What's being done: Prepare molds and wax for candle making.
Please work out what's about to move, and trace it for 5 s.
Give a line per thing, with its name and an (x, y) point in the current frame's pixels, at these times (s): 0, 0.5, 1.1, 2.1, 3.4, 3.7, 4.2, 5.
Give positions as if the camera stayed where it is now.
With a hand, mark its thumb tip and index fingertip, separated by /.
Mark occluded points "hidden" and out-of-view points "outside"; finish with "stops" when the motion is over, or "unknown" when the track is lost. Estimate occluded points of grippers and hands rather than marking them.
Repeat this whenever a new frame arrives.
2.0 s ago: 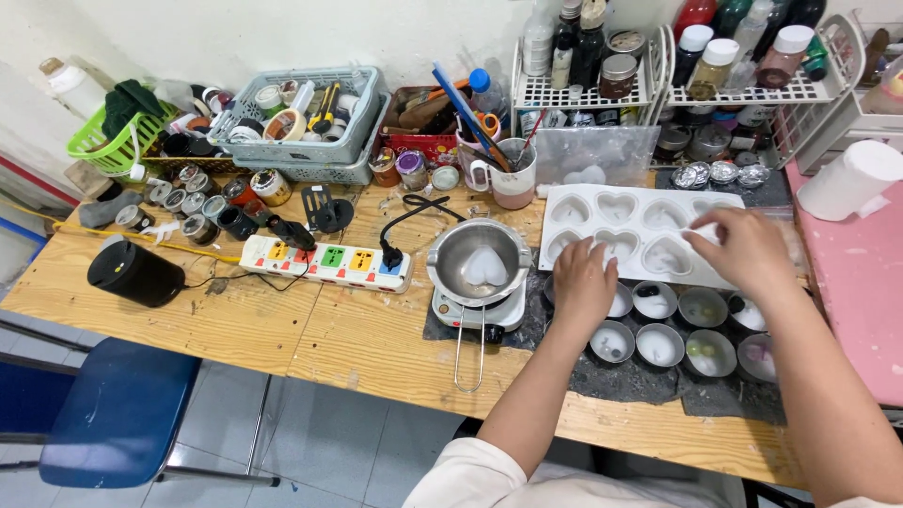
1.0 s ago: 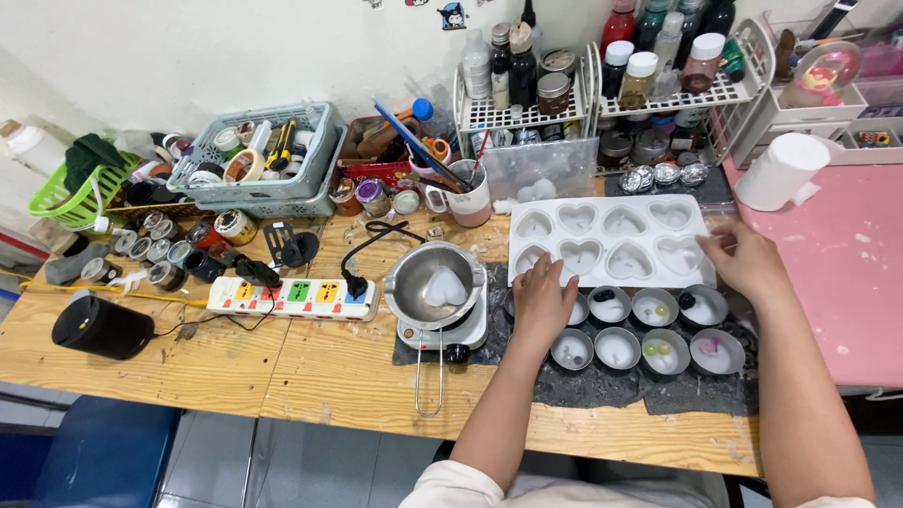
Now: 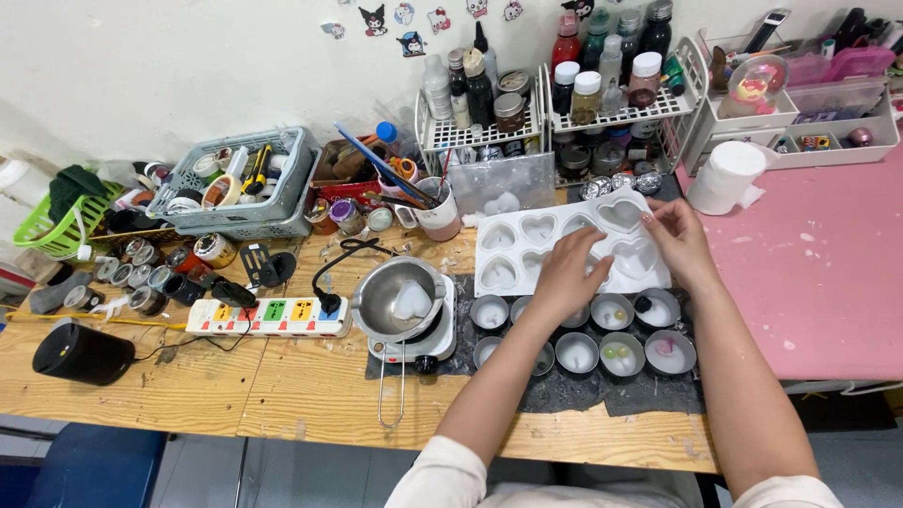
white wax heart: (621, 216) (625, 212) (627, 209) (585, 196) (567, 271) (562, 271) (434, 282) (410, 311)
left hand: (611, 263)/(602, 235) (609, 215)/(616, 193) (623, 221)/(621, 191) (582, 193)/(581, 186) (526, 256)/(551, 260) (547, 271)/(546, 259) (533, 274)/(515, 251) (500, 264)/(472, 241)
right hand: (644, 216)/(654, 218) (642, 216)/(651, 218) (648, 211)/(653, 210) (626, 240)/(642, 212) (589, 274)/(574, 263) (578, 277)/(562, 268) (441, 279)/(438, 268) (515, 230)/(516, 215)

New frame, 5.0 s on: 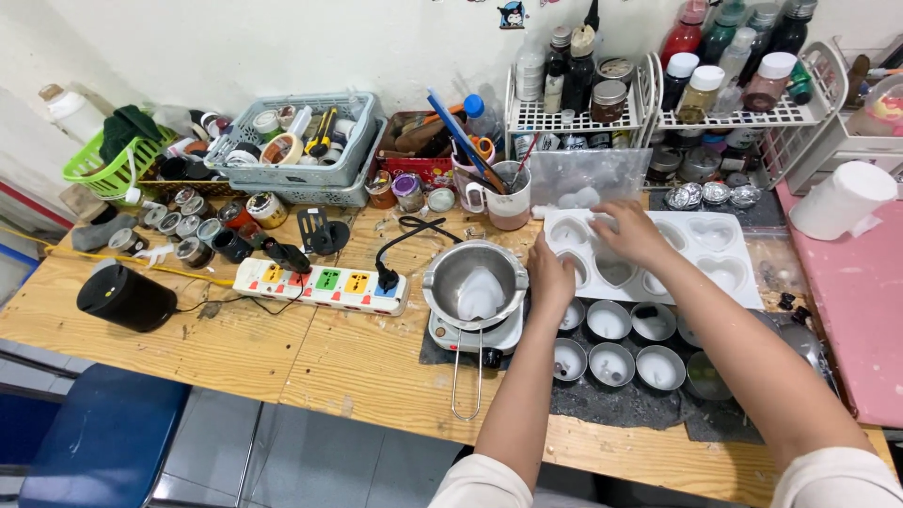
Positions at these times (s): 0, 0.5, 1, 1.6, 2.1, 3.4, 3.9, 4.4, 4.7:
white silicone heart mold: (648, 257) (650, 259) (655, 259) (661, 263) (665, 263) (655, 262) (662, 262) stops
white wax heart: (567, 234) (572, 229) (583, 225) (597, 233) (599, 234) (473, 294) stops
white wax heart: (574, 270) hidden hidden hidden hidden hidden hidden (591, 264) (592, 264)
left hand: (569, 259)/(541, 231) (577, 248)/(562, 228) (579, 242)/(559, 220) (576, 236)/(577, 228) (571, 236)/(570, 231) (575, 273)/(564, 251) (575, 266)/(561, 248) (578, 252)/(576, 249) (581, 252)/(577, 242)
right hand: (591, 225)/(593, 210) (579, 218)/(584, 202) (590, 224)/(599, 208) (603, 232)/(611, 219) (598, 250)/(603, 241) (483, 288)/(486, 281) (554, 245)/(550, 240) (605, 281)/(606, 248) (603, 290)/(605, 252)

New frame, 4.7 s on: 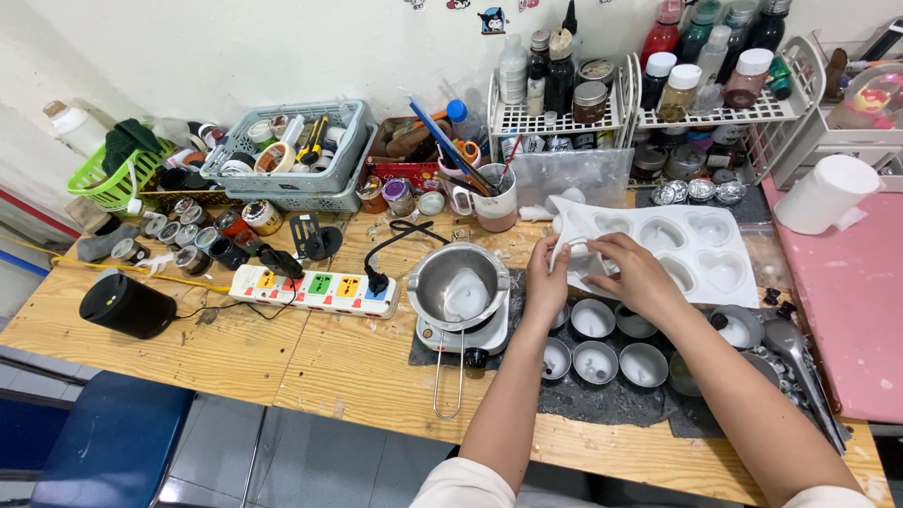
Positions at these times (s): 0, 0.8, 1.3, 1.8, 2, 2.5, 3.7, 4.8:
white wax heart: (580, 258) (585, 256) (591, 262) (542, 268) (486, 280) (462, 291) stops
left hand: (566, 247)/(563, 237) (569, 247)/(567, 236) (563, 244)/(560, 234) (579, 250)/(568, 232) (598, 265)/(599, 253) (608, 261)/(581, 244) (596, 271)/(593, 246) (595, 281)/(600, 266)
right hand: (586, 282)/(587, 245) (605, 270)/(601, 263) (610, 258)/(612, 251) (565, 270)/(568, 259) (503, 276)/(505, 264) (469, 295)/(468, 290) (632, 263)/(629, 242) (642, 255)/(631, 241)

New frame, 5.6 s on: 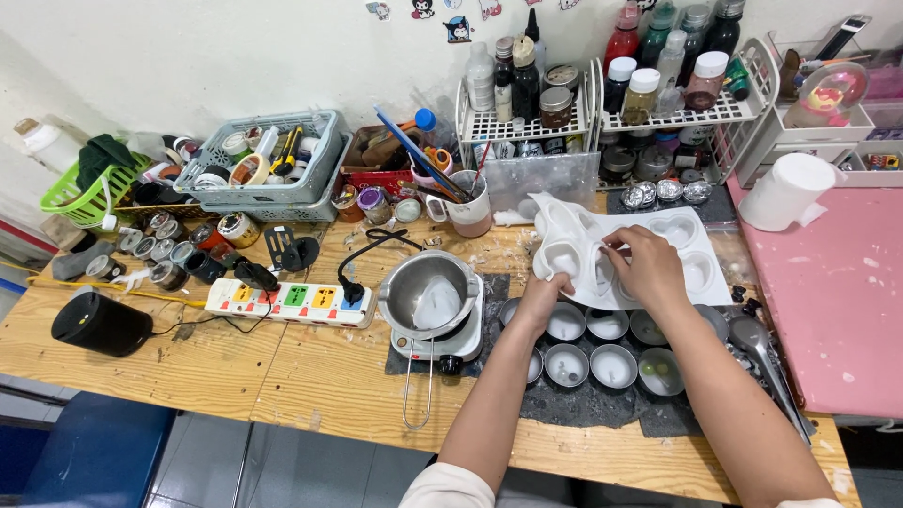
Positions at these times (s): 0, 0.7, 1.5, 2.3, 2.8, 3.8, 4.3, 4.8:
white silicone heart mold: (628, 255) (625, 253) (622, 253) (607, 252) stops
white wax heart: (602, 270) (598, 267) (594, 268) (595, 241) (451, 283) (434, 293) stops
left hand: (569, 285)/(573, 271) (566, 282)/(550, 249) (568, 275)/(536, 246) (560, 269)/(518, 238) (573, 284)/(558, 247) (584, 295)/(582, 278) (590, 297)/(584, 269) (631, 301)/(622, 288)
right hand: (605, 250)/(606, 246) (599, 283)/(591, 258) (599, 276)/(602, 267) (611, 240)/(610, 233) (465, 276)/(469, 264) (626, 229)/(631, 216) (649, 279)/(663, 267) (660, 248)/(665, 242)

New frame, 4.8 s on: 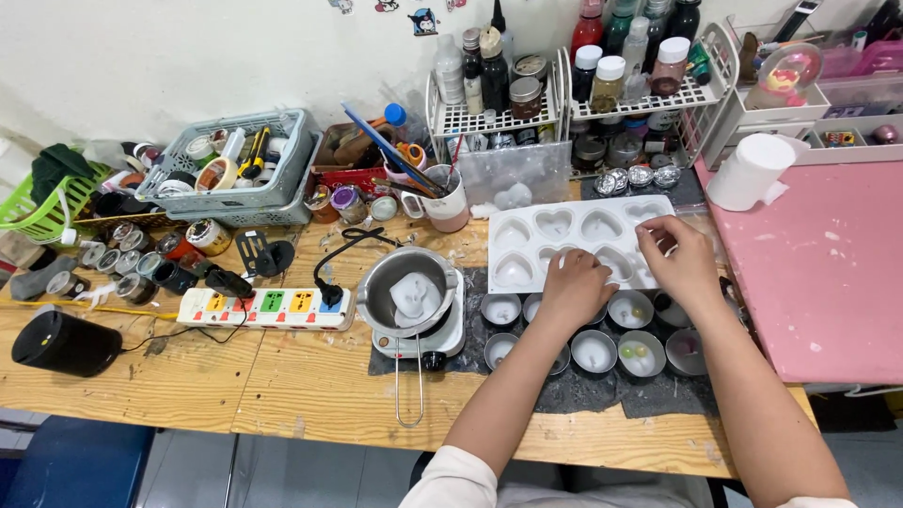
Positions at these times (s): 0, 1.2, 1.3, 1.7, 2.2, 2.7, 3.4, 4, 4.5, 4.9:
white wax heart: (553, 224) (553, 224) (553, 224) (553, 224) (556, 224) (557, 224) (515, 216) (417, 293) stops
left hand: (613, 289)/(603, 277) (568, 260)/(567, 226) (570, 260)/(567, 225) (577, 251)/(543, 212) (577, 258)/(555, 222) (550, 245)/(546, 247) (556, 249)/(542, 237) (568, 260)/(536, 230) (575, 262)/(549, 236) (600, 241)/(584, 203)
right hand: (639, 236)/(643, 230) (562, 210)/(574, 201) (563, 209)/(569, 202) (565, 203)/(567, 197) (563, 223)/(566, 215) (561, 233)/(566, 223) (537, 213)/(540, 203) (438, 270)/(430, 259) (610, 207)/(609, 192) (599, 212)/(608, 200)

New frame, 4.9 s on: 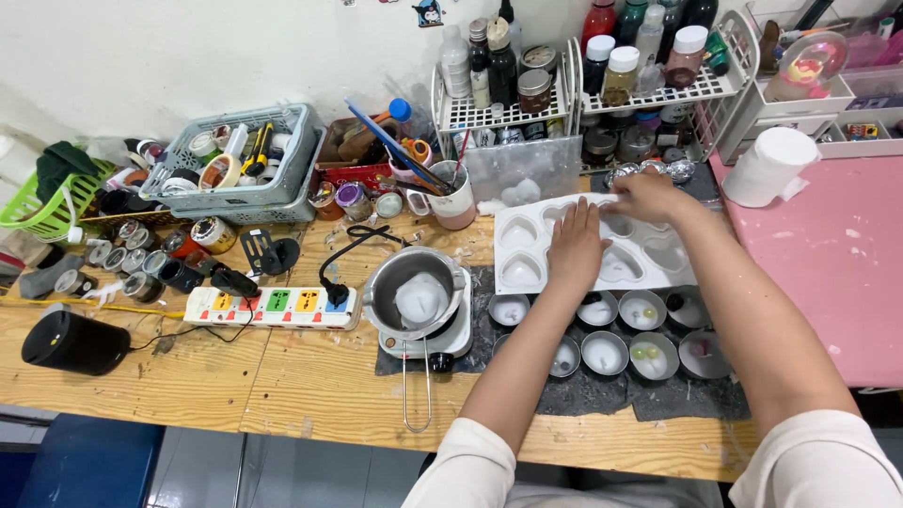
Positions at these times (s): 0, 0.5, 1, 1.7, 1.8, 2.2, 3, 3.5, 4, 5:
white wax heart: (615, 223) (615, 223) (615, 223) (609, 222) (610, 221) (550, 201) (423, 290) stops
left hand: (608, 243)/(591, 205) (607, 246)/(591, 201) (604, 247)/(602, 215) (608, 247)/(584, 206) (607, 247)/(584, 207) (603, 246)/(590, 215) (578, 231)/(578, 224) (576, 239)/(576, 236) (579, 237)/(587, 226) (617, 263)/(613, 258)
right hand: (606, 213)/(616, 200) (612, 202)/(612, 190) (622, 213)/(605, 201) (620, 230)/(617, 220) (622, 226)/(622, 217) (581, 198)/(579, 188) (487, 251)/(478, 242) (679, 223)/(672, 216) (674, 245)/(673, 240) (637, 251)/(630, 257)

